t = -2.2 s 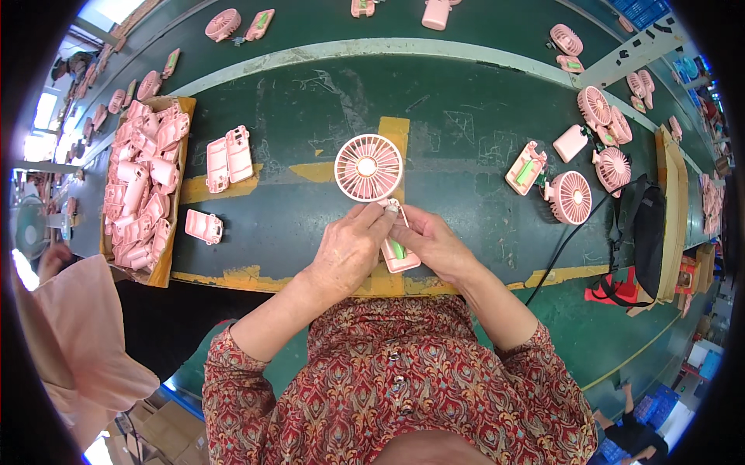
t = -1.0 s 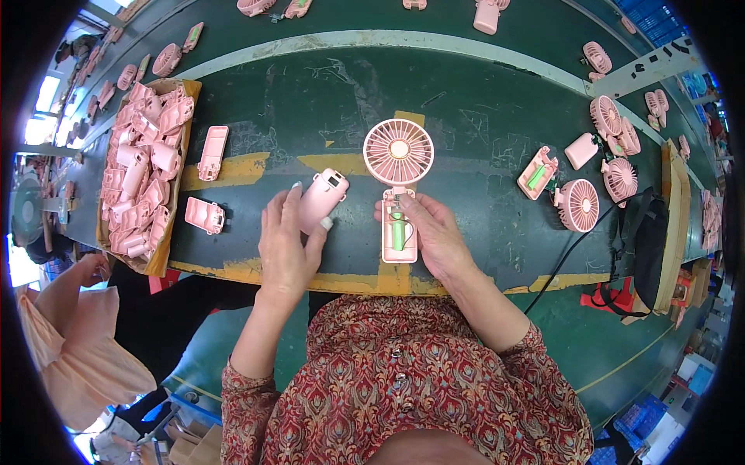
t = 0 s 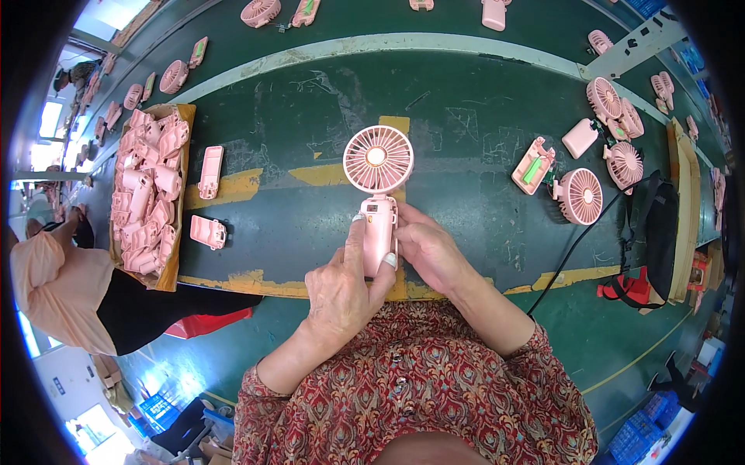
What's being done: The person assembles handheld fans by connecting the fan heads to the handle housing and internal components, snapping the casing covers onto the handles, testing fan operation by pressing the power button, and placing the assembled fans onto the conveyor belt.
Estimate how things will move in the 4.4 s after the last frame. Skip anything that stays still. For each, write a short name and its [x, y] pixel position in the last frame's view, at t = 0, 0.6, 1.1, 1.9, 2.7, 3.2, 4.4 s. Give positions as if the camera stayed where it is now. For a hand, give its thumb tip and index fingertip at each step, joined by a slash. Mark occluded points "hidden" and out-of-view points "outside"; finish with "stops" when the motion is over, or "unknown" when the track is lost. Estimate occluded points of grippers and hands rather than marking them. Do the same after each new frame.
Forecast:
pink handheld fan: [378, 170] [370, 173] [371, 174] [384, 169] [398, 124] outside outside
pink handheld fan: [262, 12] [262, 12] [262, 12] [262, 12] [262, 12] [262, 12] [257, 43]
pink handle cover: [378, 234] [373, 235] [371, 237] [377, 233] [358, 181] hidden outside
left hand: [387, 262]/[356, 219] [382, 264]/[356, 226] [381, 267]/[356, 226] [392, 258]/[368, 237] [361, 195]/[372, 196] [299, 22]/[287, 16] [265, 50]/[275, 39]
right hand: [396, 232]/[373, 203] [391, 249]/[367, 205] [389, 249]/[368, 208] [385, 220]/[374, 204] [394, 183]/[387, 165] [425, 15]/outside [361, 113]/[367, 114]

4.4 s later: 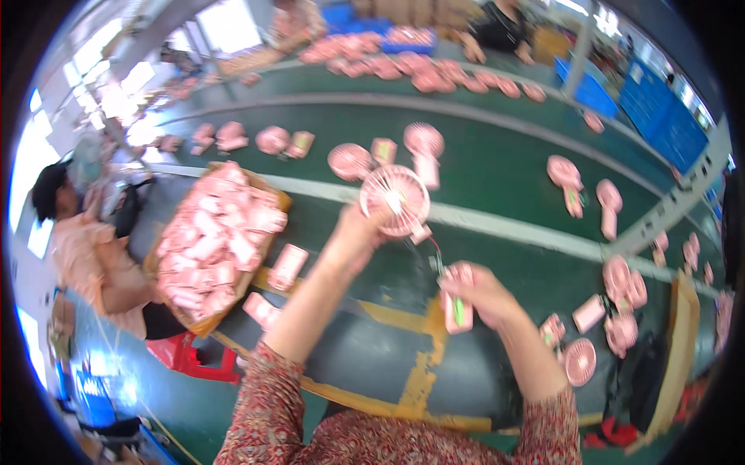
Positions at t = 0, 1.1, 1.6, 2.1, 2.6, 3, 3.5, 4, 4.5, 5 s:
pink handheld fan: [397, 205] [418, 337] [416, 351] [412, 347] [409, 354] [418, 350] [423, 351] [437, 339] stops
left hand: [394, 205]/[399, 194] [399, 303]/[398, 280] [404, 323]/[404, 300] [408, 324]/[400, 302] [402, 334]/[403, 314] [412, 333]/[411, 316] [418, 336]/[417, 319] [432, 373]/[434, 352] [415, 361]/[414, 354] [411, 361]/[407, 359]
right hand: [443, 283]/[444, 282] [415, 350]/[405, 339] [413, 366]/[407, 353] [426, 356]/[424, 348] [429, 359]/[432, 354] [421, 367]/[413, 366] [421, 372]/[414, 368] [434, 353]/[422, 357] [438, 352]/[423, 356] [447, 347]/[426, 352]

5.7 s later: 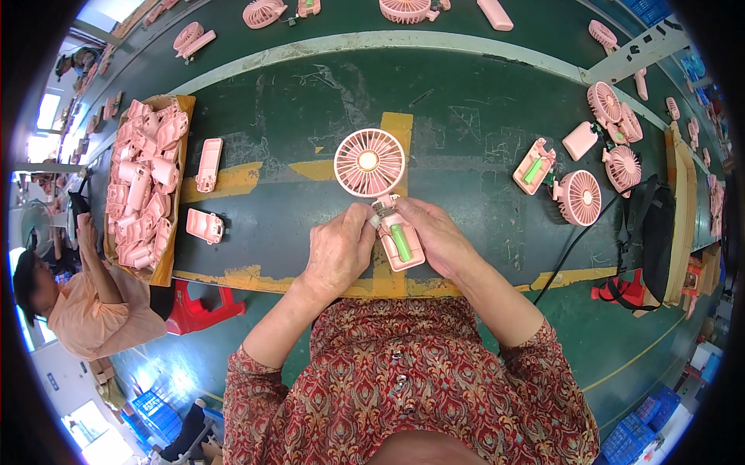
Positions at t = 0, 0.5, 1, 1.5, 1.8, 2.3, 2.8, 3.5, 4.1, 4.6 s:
pink handle cover: [208, 165] [208, 165] [208, 165] [208, 165] [208, 165] [208, 160] [294, 189] [328, 216] [377, 230] [377, 236]
left hand: [369, 222]/[366, 217] [371, 226]/[381, 204] [377, 241]/[389, 211] [379, 243]/[389, 208] [379, 236]/[394, 206] [227, 161]/[211, 155] [290, 194]/[298, 194] [326, 246]/[304, 222] [384, 263]/[352, 216] [387, 269]/[357, 222]
right hand: [402, 197]/[382, 206] [402, 200]/[383, 206] [391, 225]/[380, 215] [392, 223]/[378, 215] [392, 216]/[377, 204] [399, 201]/[380, 205] [398, 202]/[378, 203] [396, 204]/[377, 201] [393, 233]/[372, 201] [394, 247]/[367, 206]

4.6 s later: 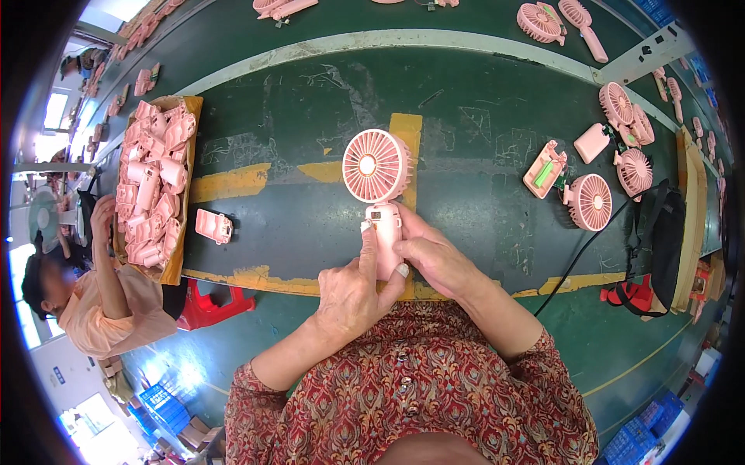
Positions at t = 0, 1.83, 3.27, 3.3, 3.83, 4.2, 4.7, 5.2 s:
pink handheld fan: [377, 176] [376, 7] outside stops
pink handheld fan: [277, 5] [277, 5] outside outside outside [313, 34] [342, 162] [364, 184]
pink handle cover: [385, 238] [333, 61] outside stops
left hand: [395, 271]/[365, 224] [322, 79]/[337, 81] outside outside outside [298, 29]/[318, 24] [330, 170]/[339, 141] [356, 185]/[360, 165]
right hand: [403, 249]/[376, 207] [420, 78]/[409, 70] [392, 7]/outside [392, 5]/outside [402, 22]/[407, 13] [372, 114]/[368, 119] [382, 183]/[371, 203] [377, 222]/[368, 222]

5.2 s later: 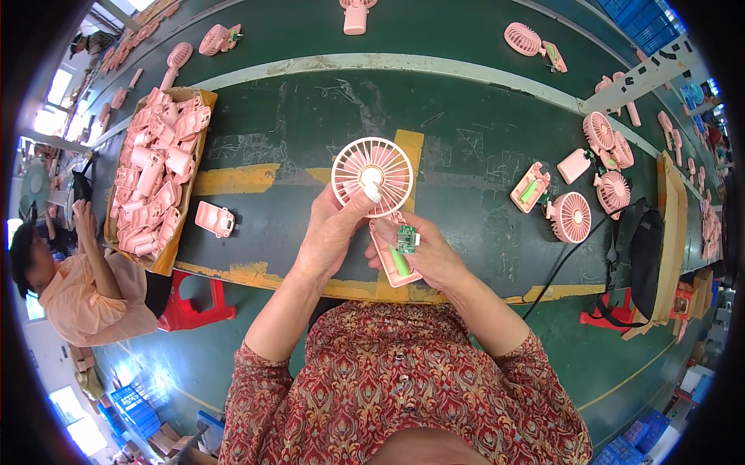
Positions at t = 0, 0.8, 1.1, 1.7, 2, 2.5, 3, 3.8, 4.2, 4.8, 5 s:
pink handheld fan: [374, 187] [409, 243] [397, 226] [392, 204] [389, 193] [384, 175] stops
left hand: [367, 187]/[367, 172] [390, 175]/[310, 14] [297, 80]/outside outside [183, 34]/outside [409, 236]/[390, 198] [376, 223]/[376, 214] [376, 226]/[373, 222] [376, 223]/[376, 220] [381, 232]/[392, 212] [379, 235]/[393, 219]
right hand: [380, 224]/[369, 226] [395, 212]/[391, 224] [391, 215]/[388, 221] [390, 217]/[387, 226] [391, 217]/[389, 224] [389, 215]/[386, 218] [392, 216]/[386, 214] [414, 198]/[390, 209] [409, 205]/[390, 211] [408, 209]/[390, 212] [406, 213]/[388, 214]

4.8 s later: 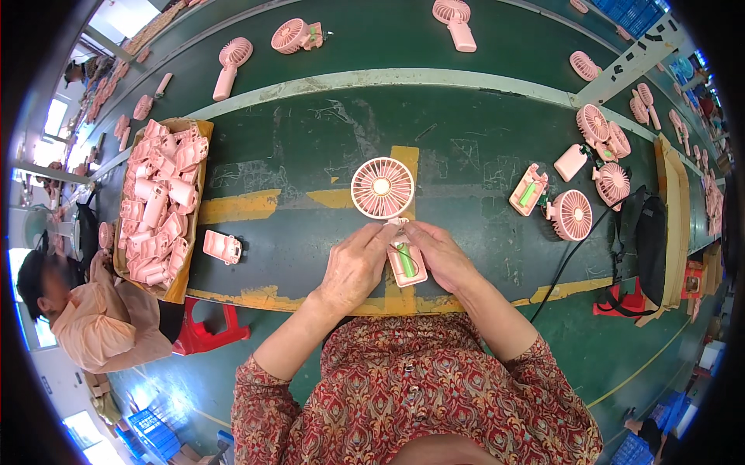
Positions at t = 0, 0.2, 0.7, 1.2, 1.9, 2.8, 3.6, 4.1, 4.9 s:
pink handheld fan: [384, 196] [382, 197] [386, 197] [393, 196] [392, 193] [387, 194] [382, 200] [397, 195] [406, 189]
pink handle cover: [222, 246] [222, 246] [222, 246] [222, 246] [331, 243] [388, 253] [386, 257] [390, 256] [391, 251]
left hand: [384, 248]/[394, 228] [383, 251]/[395, 235] [389, 256]/[401, 237] [300, 244]/[309, 215] [329, 266]/[317, 238] [395, 282]/[365, 239] [396, 287]/[368, 245] [395, 269]/[389, 272] [398, 270]/[390, 267]
right hand: [409, 223]/[392, 227] [407, 228]/[390, 230] [402, 243]/[389, 229] [411, 225]/[395, 229] [406, 225]/[389, 227] [401, 245]/[384, 225] [390, 249]/[379, 229] [401, 242]/[386, 229] [398, 234]/[386, 218]

